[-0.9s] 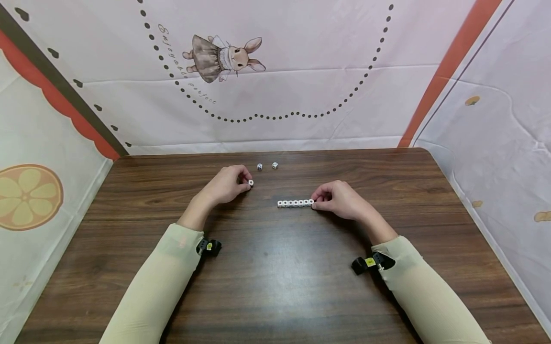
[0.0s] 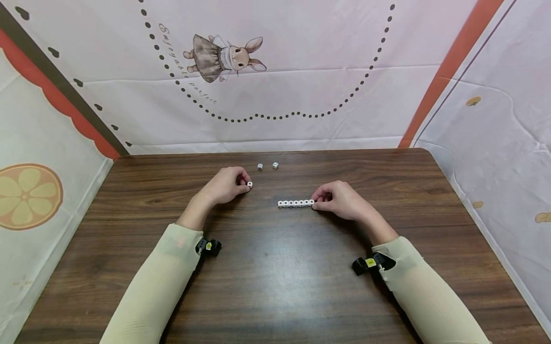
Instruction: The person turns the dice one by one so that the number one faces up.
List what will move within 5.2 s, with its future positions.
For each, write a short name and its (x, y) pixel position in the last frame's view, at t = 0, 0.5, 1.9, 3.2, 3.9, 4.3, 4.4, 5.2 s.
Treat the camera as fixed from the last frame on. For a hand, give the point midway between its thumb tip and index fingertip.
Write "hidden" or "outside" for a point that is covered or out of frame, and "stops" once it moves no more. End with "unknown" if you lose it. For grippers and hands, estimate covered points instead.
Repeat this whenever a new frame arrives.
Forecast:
small white die: (250, 184) (250, 185) (266, 197) (275, 204) stops
left hand: (245, 186) (245, 186) (261, 199) (270, 207) (262, 194) (254, 175) (254, 171) (259, 167)

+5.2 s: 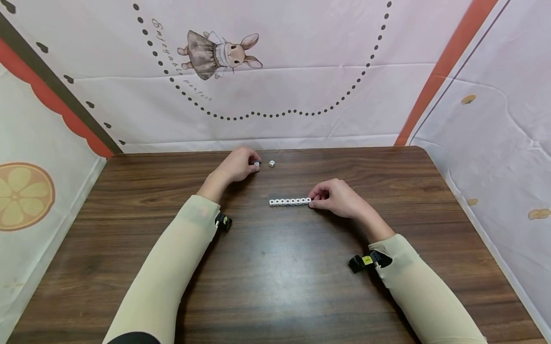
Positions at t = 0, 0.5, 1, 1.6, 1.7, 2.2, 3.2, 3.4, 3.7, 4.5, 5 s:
small white die: (257, 164) (254, 168) (250, 176) (248, 177) (248, 177) (248, 175) (244, 177) stops
left hand: (255, 165) (250, 169) (245, 177) (245, 177) (246, 178) (244, 176) (239, 178) stops

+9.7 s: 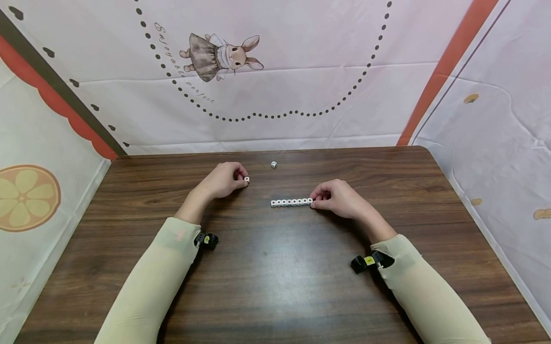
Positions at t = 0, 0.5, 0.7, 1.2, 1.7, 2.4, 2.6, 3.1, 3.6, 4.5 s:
small white die: (246, 180) (246, 180) (246, 181) (250, 185) (257, 195) (264, 202) stops
left hand: (242, 181) (242, 182) (241, 182) (246, 187) (253, 197) (259, 204) (261, 204) (262, 206) stops

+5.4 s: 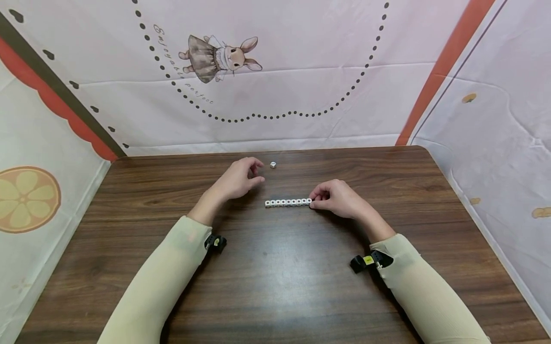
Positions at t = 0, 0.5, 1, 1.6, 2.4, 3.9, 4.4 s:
small white die: (273, 164) (273, 164) (273, 165) (266, 172) (255, 180) stops
left hand: (260, 173) (268, 163) (272, 167) (263, 173) (251, 181) stops

